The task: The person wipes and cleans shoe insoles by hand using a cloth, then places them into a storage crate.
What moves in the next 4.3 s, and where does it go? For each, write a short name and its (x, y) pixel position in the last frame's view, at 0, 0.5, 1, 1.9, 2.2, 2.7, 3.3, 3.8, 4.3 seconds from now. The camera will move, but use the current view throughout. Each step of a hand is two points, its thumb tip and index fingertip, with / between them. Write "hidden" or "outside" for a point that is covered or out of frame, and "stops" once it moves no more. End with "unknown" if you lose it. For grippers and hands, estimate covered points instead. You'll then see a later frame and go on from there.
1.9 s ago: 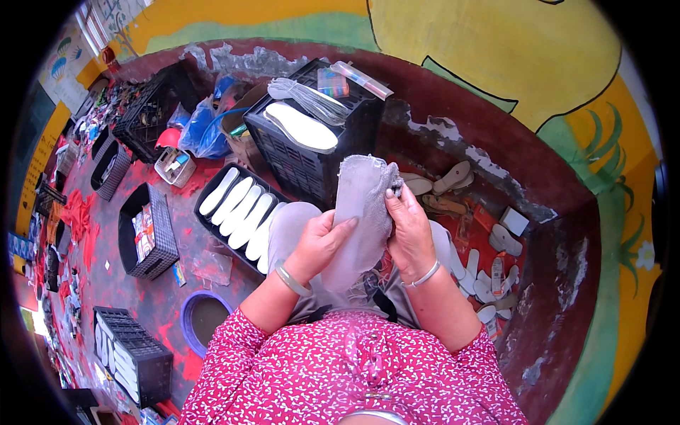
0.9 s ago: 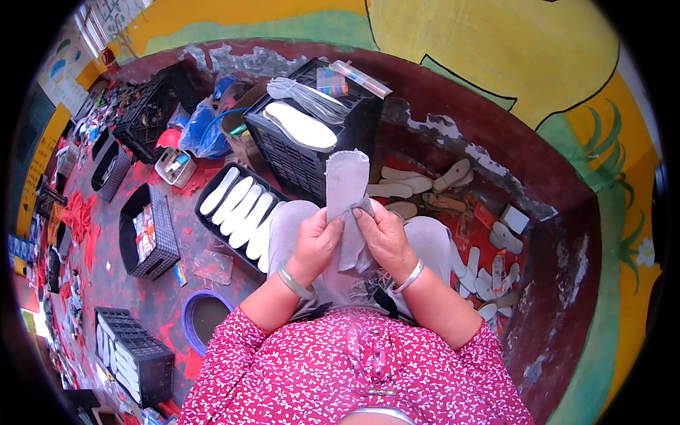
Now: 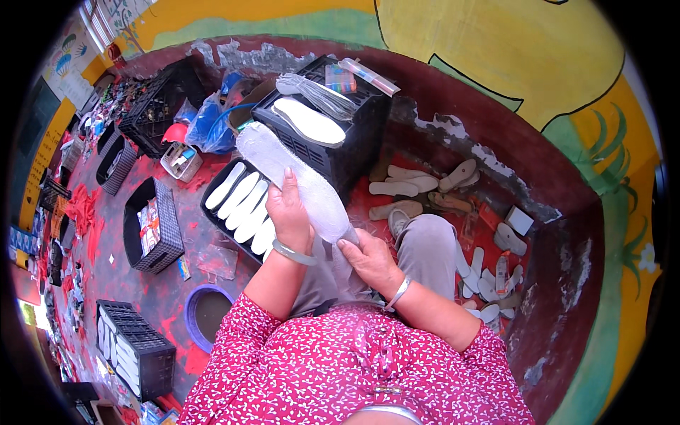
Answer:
white insole: (297, 183) (303, 185) (279, 190) (286, 187) (296, 192) (350, 220) (355, 225) (353, 229) (352, 236)
gray cloth: (344, 258) (358, 266) (372, 219) (336, 261) (367, 245) (379, 246) (369, 213) (414, 205) (392, 239)
left hand: (287, 173)/(294, 166) (299, 172)/(314, 152) (274, 172)/(289, 159) (262, 172)/(301, 160) (279, 177)/(306, 168) (337, 206)/(342, 193) (344, 231)/(359, 193) (340, 255)/(362, 202) (336, 257)/(359, 211)
right hand: (340, 243)/(344, 239) (353, 236)/(339, 239) (377, 209)/(371, 194) (354, 261)/(335, 246) (377, 235)/(363, 222) (370, 234)/(362, 223) (371, 246)/(355, 230) (430, 192)/(421, 183) (389, 208)/(387, 210)

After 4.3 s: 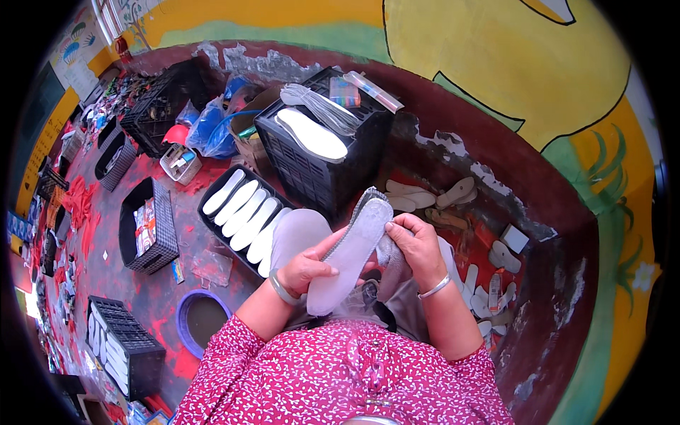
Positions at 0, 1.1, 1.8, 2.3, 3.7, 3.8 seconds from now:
white insole: (351, 253) (359, 255) (330, 216) (328, 230) (299, 244) (299, 244)
gray cloth: (390, 257) (389, 264) (368, 287) (387, 292) hidden hidden
left hand: (334, 274)/(358, 229) (352, 261)/(361, 232) (328, 212)/(325, 188) (311, 222)/(316, 207) (301, 265)/(293, 234) (301, 265)/(292, 234)
right hand: (388, 226)/(386, 229) (395, 223)/(392, 213) (356, 258)/(347, 252) (373, 267)/(364, 265) (354, 239)/(337, 227) (354, 239)/(336, 226)

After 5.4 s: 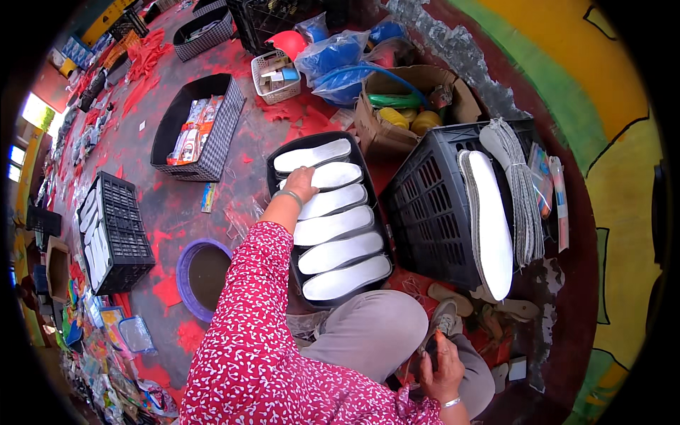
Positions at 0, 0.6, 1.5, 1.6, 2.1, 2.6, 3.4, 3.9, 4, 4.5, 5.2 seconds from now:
left hand: (316, 190)/(312, 171) (322, 193)/(317, 175) (330, 191)/(321, 180) (345, 195)/(337, 192) (479, 286)/(493, 243) (490, 268)/(484, 240) (484, 253)/(482, 238) (481, 255)/(484, 243) (480, 255)/(484, 243) (480, 254)/(486, 242) (491, 244)/(518, 244)
right hand: (424, 354)/(439, 331) (423, 353)/(437, 331) (419, 359)/(432, 341) (418, 360)/(431, 343) (417, 362)/(424, 356) (421, 366)/(426, 359) (418, 366)/(423, 362) stops

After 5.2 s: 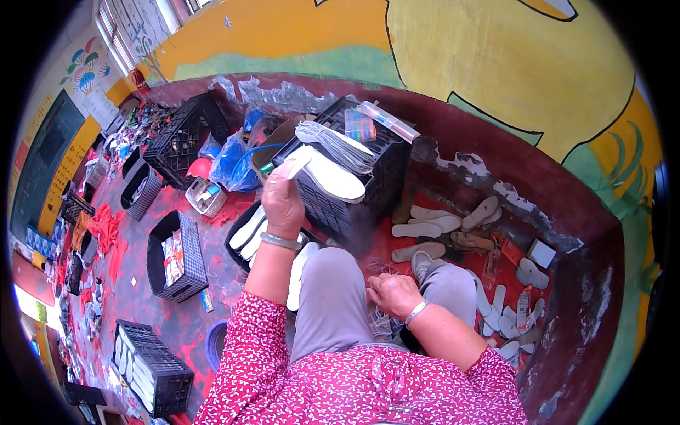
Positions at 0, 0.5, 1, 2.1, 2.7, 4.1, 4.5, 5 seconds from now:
white insole: (293, 166) (324, 287) (353, 300) (354, 301) (355, 296) (327, 256) (361, 291) (357, 284)
gray cloth: hidden (407, 260) (400, 248) (383, 262) (375, 276) (388, 299) (418, 289) (424, 268)
left hand: (294, 175)/(296, 162) (308, 248)/(320, 239) (350, 286)/(356, 266) (358, 246)/(368, 241) (347, 238)/(356, 241) (272, 222)/(278, 211) (378, 293)/(374, 263) (360, 259)/(367, 270)
right hand: (372, 290)/(376, 287) (433, 234)/(419, 232) (413, 246)/(411, 224) (377, 247)/(367, 231) (365, 273)/(364, 273) (380, 284)/(377, 276) (413, 292)/(410, 281) (443, 247)/(431, 237)

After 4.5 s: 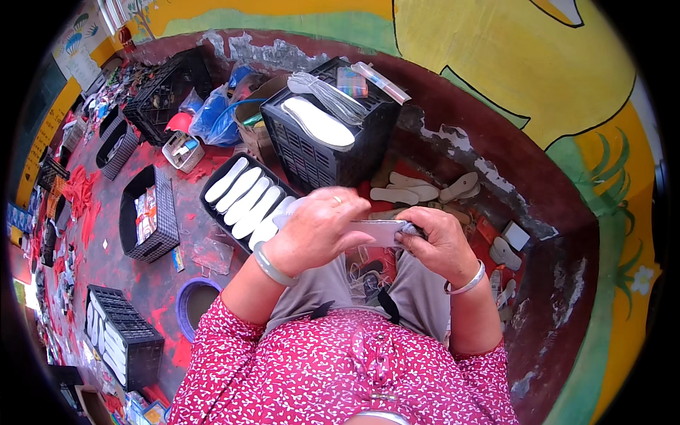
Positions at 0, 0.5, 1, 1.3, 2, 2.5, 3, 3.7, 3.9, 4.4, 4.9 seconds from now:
white insole: (351, 232) (346, 227) (357, 240) (352, 229) (313, 201) (304, 192) (307, 231) (323, 251) (330, 251) (341, 256) (336, 238)
gray cloth: (409, 234) (415, 215) (387, 205) (370, 224) (357, 263) (370, 259) (358, 265) (336, 245) (322, 249) (372, 185) (355, 208)
left hand: (369, 234)/(366, 203) (351, 200)/(356, 213) (366, 205)/(375, 204) (351, 190)/(358, 189) (283, 158)/(291, 153) (265, 164)/(276, 156) (297, 181)/(323, 176) (305, 199)/(324, 186) (320, 202)/(341, 188) (349, 228)/(368, 207) (318, 221)/(349, 221)
right hand: (403, 236)/(401, 225) (434, 193)/(422, 185) (378, 199)/(380, 195) (361, 220)/(369, 218) (347, 258)/(352, 257) (373, 234)/(365, 235) (363, 244)/(356, 247) (348, 269)/(337, 240) (330, 274)/(317, 259) (377, 185)/(376, 175) (359, 208)/(358, 194)

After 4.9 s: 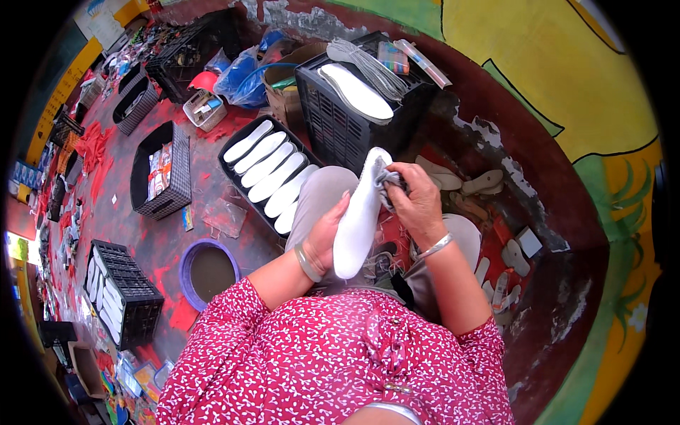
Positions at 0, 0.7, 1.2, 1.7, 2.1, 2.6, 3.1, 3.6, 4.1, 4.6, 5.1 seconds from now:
white insole: (361, 212) (377, 194) (341, 171) (346, 157) (332, 167) (340, 186) (338, 209) (296, 174) (252, 150) (261, 157) (262, 156)
gray cloth: (387, 184) (370, 192) (359, 260) (352, 203) (384, 259) (403, 220) (395, 224) (401, 208) (378, 202) stops
left hand: (345, 193)/(377, 197) (356, 178)/(395, 180) (327, 154)/(354, 144) (333, 155)/(363, 146) (316, 160)/(339, 145) (274, 168)/(309, 159) (324, 238)/(326, 186) (300, 195)/(284, 162) (254, 160)/(245, 143) (264, 167)/(256, 150) (266, 163)/(259, 148)
right hand: (391, 185)/(392, 170) (378, 204)/(373, 190) (364, 258)/(356, 247) (372, 224)/(358, 214) (377, 222)/(368, 223) (415, 203)/(408, 191) (399, 191)/(387, 172) (398, 187)/(402, 156) (382, 193)/(379, 167) (377, 197)/(376, 177) (377, 196)/(376, 178)

